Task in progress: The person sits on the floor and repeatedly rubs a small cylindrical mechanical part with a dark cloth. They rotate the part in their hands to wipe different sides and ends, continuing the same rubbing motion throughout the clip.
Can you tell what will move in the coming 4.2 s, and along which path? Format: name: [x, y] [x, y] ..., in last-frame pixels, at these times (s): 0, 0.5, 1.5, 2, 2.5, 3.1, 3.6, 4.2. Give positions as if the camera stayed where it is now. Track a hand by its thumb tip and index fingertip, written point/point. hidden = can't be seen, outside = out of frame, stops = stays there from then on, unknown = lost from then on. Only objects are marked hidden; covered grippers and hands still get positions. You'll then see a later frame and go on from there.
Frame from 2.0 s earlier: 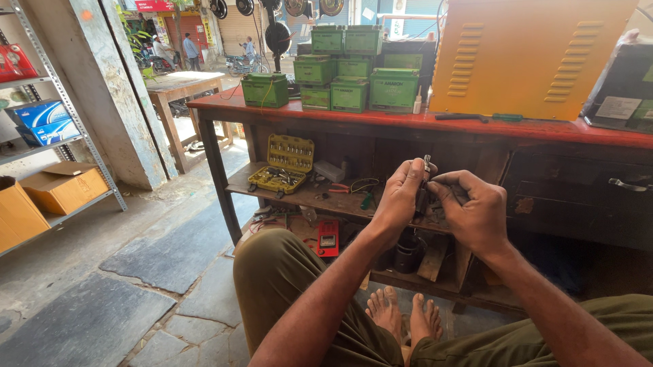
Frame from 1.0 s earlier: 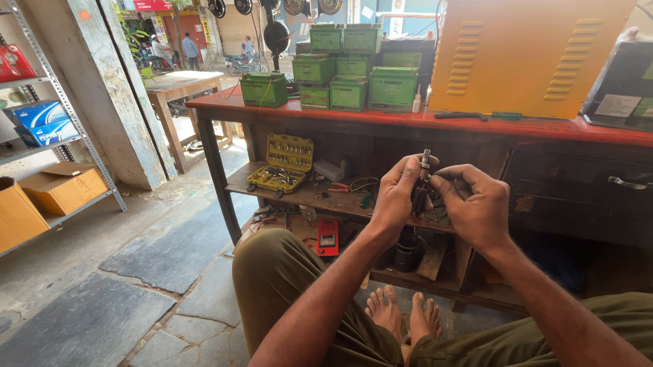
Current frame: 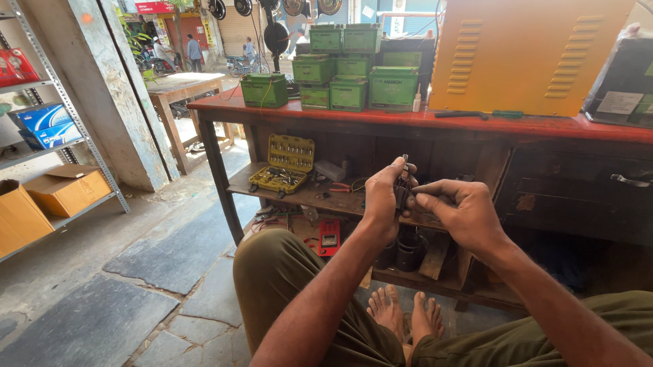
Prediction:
small cylindrical motor armature with copper wire: [402, 188] [400, 185] [382, 180] [368, 179] [392, 186] [402, 189] [411, 194] [419, 192]
left hand: [397, 160]/[413, 171] [397, 155]/[410, 166] [367, 151]/[386, 158] [345, 152]/[364, 154] [376, 154]/[393, 161] [392, 155]/[409, 166] [407, 160]/[426, 174] [418, 162]/[433, 181]
right hand: [421, 199]/[413, 192] [430, 191]/[411, 184] [448, 181]/[438, 186] [463, 167]/[455, 171] [423, 235]/[422, 175] [416, 215]/[420, 191] [424, 199]/[422, 192] [434, 191]/[433, 188]

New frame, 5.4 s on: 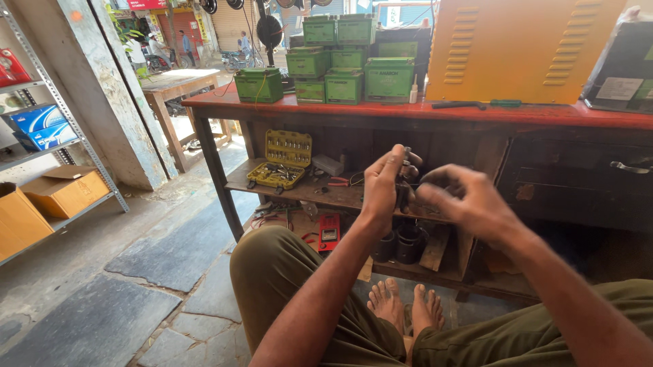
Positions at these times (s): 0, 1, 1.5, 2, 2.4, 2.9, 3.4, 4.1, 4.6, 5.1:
small cylindrical motor armature with copper wire: [404, 181] [413, 189] [413, 187] [418, 188] [416, 186] [417, 184] [426, 177] [426, 177] [422, 180] [406, 181]
left hand: [398, 146]/[418, 162] [403, 150]/[433, 169] [403, 150]/[432, 164] [422, 183]/[438, 159] [414, 179]/[429, 157] [415, 182]/[426, 151] [431, 187]/[436, 138] [437, 193]/[435, 149] [429, 181]/[434, 149] [405, 171]/[414, 146]
right hand: [423, 197]/[427, 184] [431, 176]/[433, 170] [434, 172]/[438, 166] [433, 173]/[437, 167] [428, 181]/[429, 169] [428, 194]/[425, 182] [446, 182]/[438, 181] [439, 172]/[442, 168] [435, 176]/[437, 172] [423, 185]/[417, 171]

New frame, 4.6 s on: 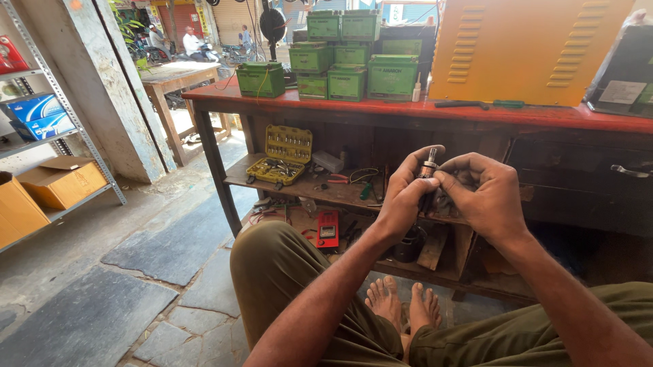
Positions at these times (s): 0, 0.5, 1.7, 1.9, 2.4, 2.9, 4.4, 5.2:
small cylindrical motor armature with copper wire: [426, 179] [409, 180] [396, 177] [403, 178] [420, 185] [420, 185] [425, 177] [432, 178]
left hand: [433, 180]/[439, 148] [409, 170]/[419, 145] [391, 160]/[387, 146] [400, 160]/[394, 147] [421, 162]/[423, 153] [420, 162]/[421, 153] [430, 196]/[428, 144] [433, 199]/[440, 145]
right hand: [439, 176]/[442, 171] [427, 185]/[422, 170] [413, 206]/[410, 195] [418, 204]/[419, 191] [432, 186]/[435, 177] [435, 191]/[438, 181] [440, 180]/[442, 170] [447, 161]/[452, 160]

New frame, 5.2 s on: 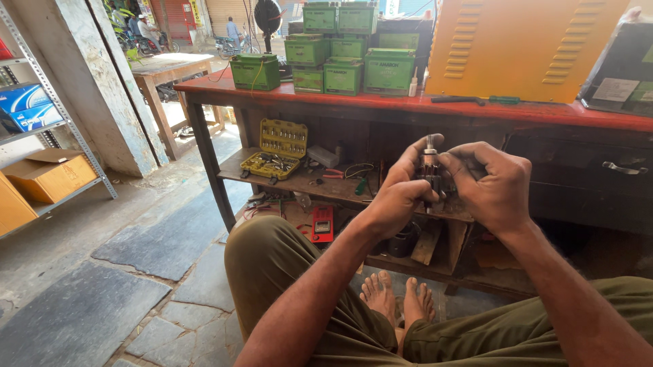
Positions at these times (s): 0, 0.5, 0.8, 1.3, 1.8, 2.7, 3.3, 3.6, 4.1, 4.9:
small cylindrical motor armature with copper wire: [430, 171] [419, 163] [427, 163] [409, 159] [405, 166] [402, 165] [414, 170] [420, 173] [428, 171] [406, 173]
left hand: [430, 193]/[438, 138] [420, 181]/[424, 131] [427, 185]/[434, 134] [415, 178]/[414, 130] [395, 143]/[409, 136] [403, 139]/[402, 126] [408, 143]/[418, 134] [412, 149]/[428, 143] [427, 155]/[434, 144] [393, 146]/[417, 144]
right hand: [445, 155]/[450, 154] [436, 162]/[434, 151] [446, 154]/[445, 147] [427, 170]/[425, 161] [421, 181]/[418, 167] [414, 196]/[413, 184] [423, 176]/[427, 168] [431, 165]/[435, 162] [438, 167]/[439, 162] [420, 173]/[420, 165]

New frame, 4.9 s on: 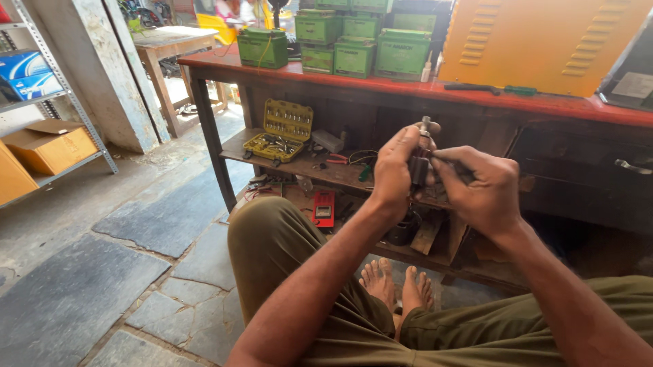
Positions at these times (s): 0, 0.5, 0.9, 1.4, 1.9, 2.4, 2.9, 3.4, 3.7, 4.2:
small cylindrical motor armature with copper wire: [420, 160] [412, 156] [412, 157] [391, 150] [398, 154] [426, 163] [436, 166] [435, 163] [414, 163] [393, 159]
left hand: [410, 130]/[434, 130] [399, 126]/[424, 126] [404, 128]/[423, 130] [376, 125]/[390, 124] [383, 125]/[399, 123] [417, 133]/[431, 131] [433, 139]/[446, 138] [426, 136]/[445, 138] [405, 132]/[428, 135] [384, 128]/[399, 131]
right hand: [436, 160]/[437, 151] [436, 170]/[429, 155] [435, 180]/[426, 164] [412, 200]/[408, 186] [416, 198]/[415, 186] [438, 169]/[441, 159] [451, 155]/[455, 150] [451, 152]/[453, 152] [434, 160]/[434, 156] [412, 189]/[412, 181]

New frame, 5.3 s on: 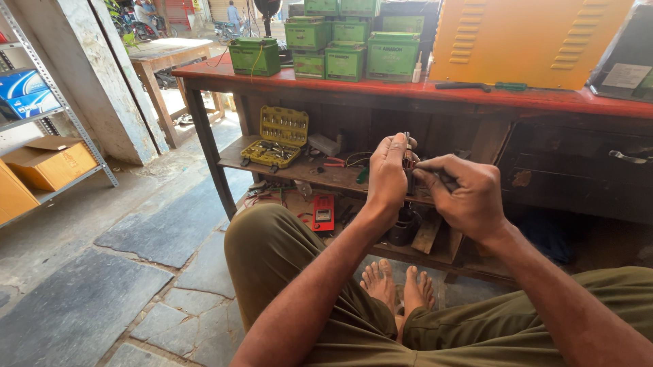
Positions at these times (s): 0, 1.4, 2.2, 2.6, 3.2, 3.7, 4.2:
small cylindrical motor armature with copper wire: [409, 167] [401, 170] [394, 172] [386, 170] [395, 172] [403, 172] [412, 176]
left hand: [399, 134]/[415, 144] [403, 131]/[418, 143] [389, 136]/[402, 146] [373, 132]/[387, 140] [384, 133]/[395, 143] [397, 134]/[410, 147] [412, 137]/[423, 152]
right hand: [419, 172]/[419, 165] [420, 163]/[417, 161] [413, 186]/[409, 174] [405, 197]/[402, 187] [409, 198]/[406, 188] [417, 173]/[417, 167] [424, 164]/[424, 159]

